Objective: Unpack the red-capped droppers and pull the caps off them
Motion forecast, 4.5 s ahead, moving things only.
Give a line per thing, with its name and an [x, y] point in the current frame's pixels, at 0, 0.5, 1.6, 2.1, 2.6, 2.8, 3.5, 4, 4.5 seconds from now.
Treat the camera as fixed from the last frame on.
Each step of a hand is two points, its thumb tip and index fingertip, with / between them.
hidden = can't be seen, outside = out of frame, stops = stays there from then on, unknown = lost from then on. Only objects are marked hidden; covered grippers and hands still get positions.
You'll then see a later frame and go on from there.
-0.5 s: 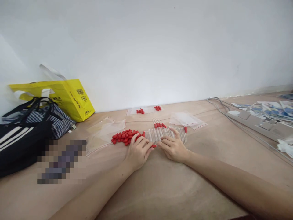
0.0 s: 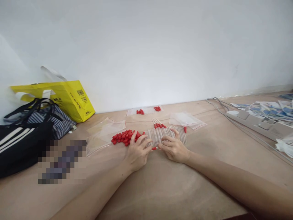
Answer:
red rubber cap: [154, 149] [143, 146] [128, 129] [120, 131] [111, 133] stops
clear glass dropper tube: [159, 148] [164, 145] hidden hidden hidden hidden hidden hidden hidden
red rubber cap: [164, 126] [164, 126] [164, 126] [164, 126] [164, 125] [158, 135] [153, 146] [153, 148] [153, 149]
clear glass dropper tube: hidden hidden hidden hidden [163, 120] [166, 134] [158, 144] [159, 147] [159, 148]
left hand: [150, 148]/[152, 151] [142, 148]/[145, 149] [127, 132]/[125, 131] [118, 133]/[117, 133] [116, 131]/[116, 132] [140, 140]/[140, 137] [152, 146]/[152, 145] [151, 147]/[155, 147] [145, 149]/[152, 149]
right hand: [162, 146]/[160, 148] [167, 144]/[163, 146] [168, 131]/[166, 129] [162, 125]/[163, 124] [164, 121]/[162, 120] [163, 133]/[163, 132] [161, 145]/[156, 144] [162, 146]/[157, 146] [166, 147]/[160, 149]

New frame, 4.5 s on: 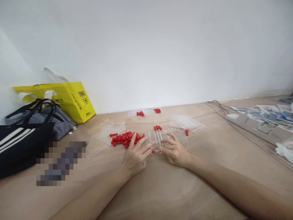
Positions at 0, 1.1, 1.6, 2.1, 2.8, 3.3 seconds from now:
red rubber cap: [153, 152] [115, 143] hidden hidden hidden hidden
clear glass dropper tube: [158, 151] [173, 136] hidden hidden hidden hidden
red-capped glass dropper: [160, 127] [160, 127] [160, 127] [158, 133] [152, 148] [153, 148]
left hand: [145, 151]/[152, 151] [115, 135]/[113, 133] [149, 159]/[151, 160] [147, 157]/[149, 158] [149, 149]/[151, 147] [150, 149]/[153, 146]
right hand: [166, 149]/[159, 151] [173, 134]/[171, 133] [159, 126]/[160, 123] unknown

